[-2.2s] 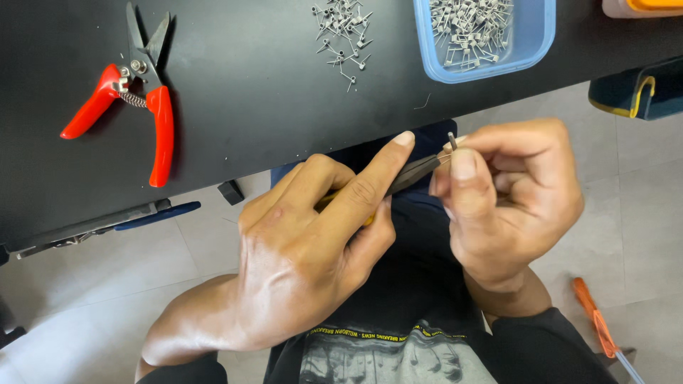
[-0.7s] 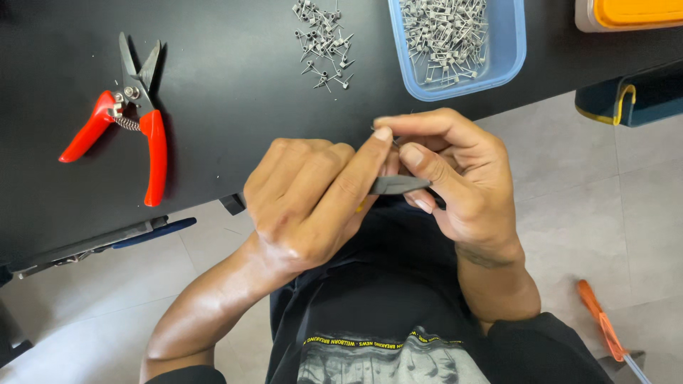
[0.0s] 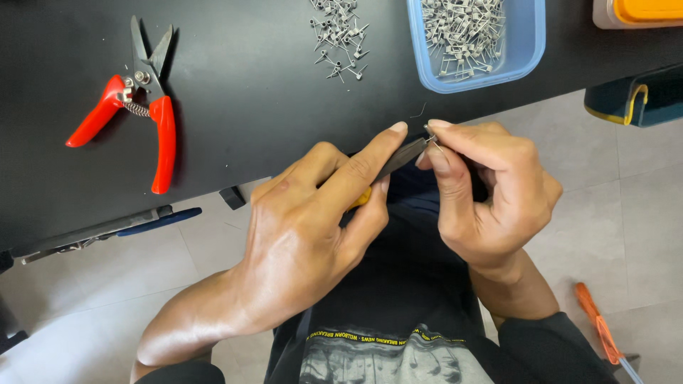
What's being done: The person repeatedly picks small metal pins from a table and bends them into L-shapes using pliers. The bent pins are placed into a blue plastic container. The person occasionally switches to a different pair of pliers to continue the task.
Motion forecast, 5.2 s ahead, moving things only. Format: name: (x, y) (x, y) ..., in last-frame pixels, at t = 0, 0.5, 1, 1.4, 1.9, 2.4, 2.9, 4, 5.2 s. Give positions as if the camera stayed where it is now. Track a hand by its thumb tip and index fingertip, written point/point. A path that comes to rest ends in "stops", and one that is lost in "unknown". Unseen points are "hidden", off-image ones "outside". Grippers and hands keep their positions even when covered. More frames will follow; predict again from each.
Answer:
yellow-handled pliers: (374, 178) (372, 202) (372, 202) (379, 195) (388, 204) (390, 197) (343, 90) (323, 172) (376, 195)
black-handled thin metal rod tool: (461, 169) (453, 191) (461, 183) (459, 187) (467, 189) (471, 178) (512, 116) (420, 191) (458, 181)
small metal spring pin: (432, 141) (439, 165) (456, 154) (454, 162) (460, 167) (461, 159) (508, 75) hidden hidden
small metal spring pin: hidden hidden hidden hidden hidden hidden hidden (390, 163) (438, 152)
left hand: (374, 175)/(392, 131) (379, 196)/(398, 158) (367, 191)/(388, 155) (385, 177)/(417, 149) (379, 192)/(410, 160) (379, 186)/(402, 145) (329, 103)/(352, 62) (376, 166)/(373, 166) (373, 194)/(390, 154)
right hand: (439, 150)/(446, 130) (456, 164)/(451, 162) (478, 167)/(467, 152) (470, 171)/(470, 164) (470, 158)/(452, 172) (477, 158)/(486, 157) (520, 99)/(514, 86) (407, 170)/(392, 157) (449, 157)/(458, 144)

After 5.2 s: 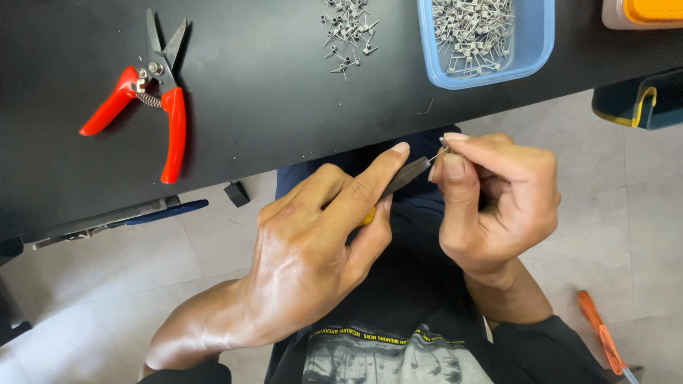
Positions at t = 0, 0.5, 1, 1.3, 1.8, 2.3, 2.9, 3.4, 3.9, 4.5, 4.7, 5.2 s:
yellow-handled pliers: (382, 192) (376, 190) (383, 190) (394, 203) (390, 189) (381, 184) (357, 68) (343, 126) (346, 132) (357, 155) (373, 151) (390, 178)
black-handled thin metal rod tool: (463, 179) (457, 175) (459, 185) (466, 192) (468, 171) (478, 162) (464, 127) (428, 163) (436, 159) (445, 178) (477, 149) (477, 167)
small metal spring pin: (444, 150) (446, 153) (453, 161) (457, 171) (456, 154) (468, 147) hidden hidden hidden hidden hidden hidden
small metal spring pin: hidden hidden hidden hidden hidden hidden hidden (402, 117) (407, 131) (416, 151) (447, 119) (450, 138)
left hand: (379, 191)/(397, 152) (379, 189)/(392, 146) (383, 179)/(418, 149) (388, 191)/(422, 160) (369, 176)/(404, 143) (368, 174)/(401, 141) (364, 62)/(347, 62) (394, 123)/(393, 127) (394, 129)/(392, 136) (398, 147)/(398, 140) (388, 152)/(394, 101) (386, 175)/(410, 129)
right hand: (455, 156)/(464, 143) (458, 174)/(453, 151) (469, 167)/(467, 161) (472, 166)/(465, 178) (468, 150)/(474, 154) (483, 147)/(486, 151) (460, 114)/(451, 85) (407, 147)/(416, 138) (422, 149)/(425, 136) (427, 157)/(414, 128) (456, 124)/(460, 115) (459, 145)/(460, 127)

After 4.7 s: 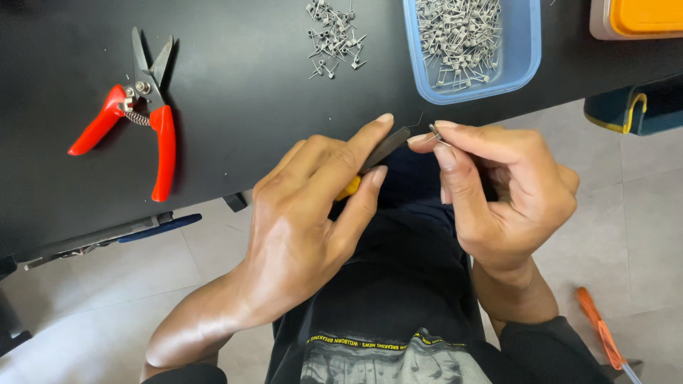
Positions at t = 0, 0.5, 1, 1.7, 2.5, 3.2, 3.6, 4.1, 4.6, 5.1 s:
yellow-handled pliers: (363, 170) (381, 197) (369, 210) (387, 208) (386, 202) (328, 147) (332, 125) (321, 146) (307, 186) (341, 196)
black-handled thin metal rod tool: (467, 166) (468, 184) (452, 201) (459, 196) (464, 188) (494, 148) (471, 129) (423, 168) (403, 205) (448, 192)
small metal spring pin: (438, 137) (440, 156) (437, 177) (451, 171) (458, 169) (484, 130) hidden hidden hidden hidden
small metal spring pin: hidden hidden hidden hidden hidden hidden hidden hidden (367, 178) (401, 155)
left hand: (378, 171)/(383, 120) (377, 192)/(399, 149) (373, 199)/(398, 166) (390, 195)/(416, 163) (368, 181)/(407, 155) (331, 139)/(339, 103) (324, 134)/(342, 90) (336, 135)/(332, 130) (354, 185)/(354, 183) (355, 195)/(365, 148)
right hand: (446, 142)/(450, 132) (449, 163)/(450, 144) (449, 174)/(445, 179) (472, 181)/(472, 174) (475, 161)/(473, 164) (503, 126)/(504, 142) (474, 114)/(464, 81) (410, 152)/(396, 129) (386, 185)/(370, 163) (412, 160)/(417, 150)

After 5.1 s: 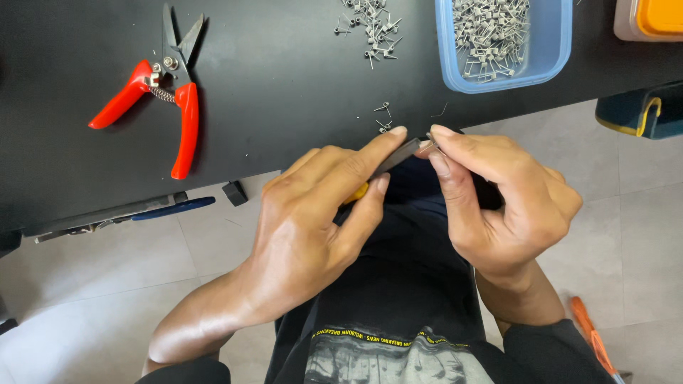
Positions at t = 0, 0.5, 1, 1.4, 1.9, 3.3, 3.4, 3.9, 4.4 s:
yellow-handled pliers: (369, 179) (392, 200) (380, 203) (391, 199) (407, 206) (375, 143) (378, 138) (357, 164) (385, 183)
black-handled thin metal rod tool: (475, 179) (476, 186) (462, 198) (477, 185) (480, 197) (496, 135) (479, 145) (432, 195) (481, 181)
small metal spring pin: (431, 141) (450, 159) (448, 170) (474, 161) (472, 172) hidden hidden hidden hidden
small metal spring pin: (386, 127) (386, 127) (386, 127) (386, 127) (386, 127) hidden hidden (409, 165) (445, 144)
left hand: (383, 179)/(396, 132) (390, 193)/(409, 155) (386, 191)/(411, 160) (387, 189)/(413, 163) (405, 192)/(438, 160) (389, 139)/(371, 132) (372, 136)/(370, 136) (401, 164)/(399, 172) (386, 181)/(405, 137)
right hand: (441, 147)/(445, 138) (458, 168)/(467, 153) (465, 170)/(456, 172) (491, 174)/(491, 166) (491, 175)/(481, 173) (501, 119)/(506, 72) (480, 130)/(475, 94) (415, 170)/(409, 158) (448, 148)/(458, 139)

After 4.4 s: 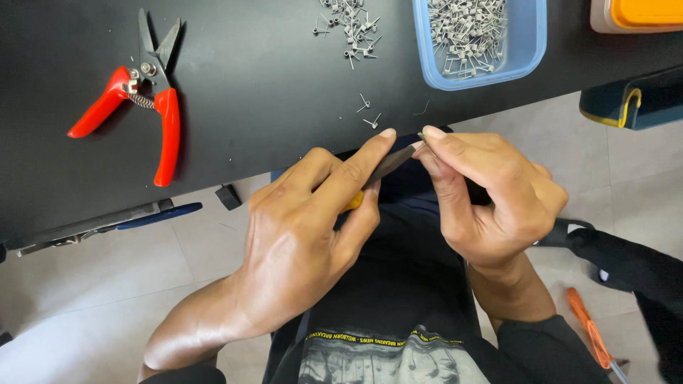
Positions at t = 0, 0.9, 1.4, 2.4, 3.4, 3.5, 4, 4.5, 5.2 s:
yellow-handled pliers: (366, 185) (386, 195) (369, 198) (389, 208) (363, 163) (359, 144) (368, 157) (385, 177) (374, 207)
black-handled thin metal rod tool: (461, 179) (469, 182) (450, 190) (468, 189) (497, 147) (506, 123) (442, 187) (474, 175) (455, 191)
small metal spring pin: (423, 143) (443, 153) (438, 165) (460, 167) (490, 128) (501, 83) hidden hidden hidden
small metal spring pin: (375, 125) (375, 125) (375, 125) (375, 125) hidden hidden (422, 152) (440, 141) (445, 164)
left hand: (367, 182)/(384, 137) (381, 192)/(404, 144) (385, 192)/(401, 153) (395, 198)/(425, 161) (366, 151)/(383, 114) (363, 132)/(370, 115) (411, 156)/(408, 156) (391, 174)/(410, 130) (388, 199)/(409, 159)
right hand: (428, 146)/(436, 137) (453, 162)/(458, 143) (453, 163)/(448, 166) (476, 163)/(467, 172) (507, 127)/(505, 143) (512, 108)/(509, 86) (427, 166)/(425, 167) (444, 145)/(450, 134) (459, 169)/(455, 162)

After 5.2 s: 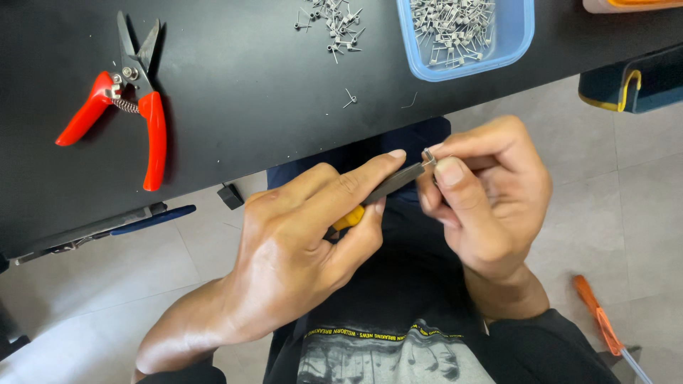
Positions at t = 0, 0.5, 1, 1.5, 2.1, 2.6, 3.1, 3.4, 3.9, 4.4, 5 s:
yellow-handled pliers: (361, 206) (364, 200) (382, 205) (378, 192) (349, 175) (351, 106) (343, 149) (340, 161) (373, 173) (381, 194) (367, 196)
black-handled thin metal rod tool: (443, 187) (449, 177) (449, 191) (452, 173) (465, 160) (445, 144) (433, 190) (432, 193) (468, 163) (468, 176) (455, 169)
small metal spring pin: (429, 160) (441, 153) (439, 167) (441, 156) (461, 141) hidden hidden hidden hidden hidden hidden
small metal spring pin: (352, 99) (352, 99) (352, 99) (352, 99) (352, 99) (376, 122) (403, 148) (403, 157) (425, 133) (440, 147) (446, 142)
left hand: (375, 197)/(393, 156) (363, 189)/(383, 153) (376, 186)/(405, 155) (366, 178)/(394, 144) (343, 161)/(366, 125) (346, 103)/(348, 96) (394, 152)/(391, 151) (390, 159)/(388, 151) (381, 168)/(396, 122) (386, 190)/(397, 144) (374, 185)/(389, 143)
right hand: (446, 165)/(443, 157) (466, 169)/(455, 151) (455, 171)/(453, 168) (458, 151)/(461, 154) (475, 141)/(476, 149) (438, 127)/(426, 98) (421, 162)/(411, 150) (425, 170)/(405, 151) (434, 137)/(442, 124) (450, 154)/(460, 140) (462, 159)/(451, 143)

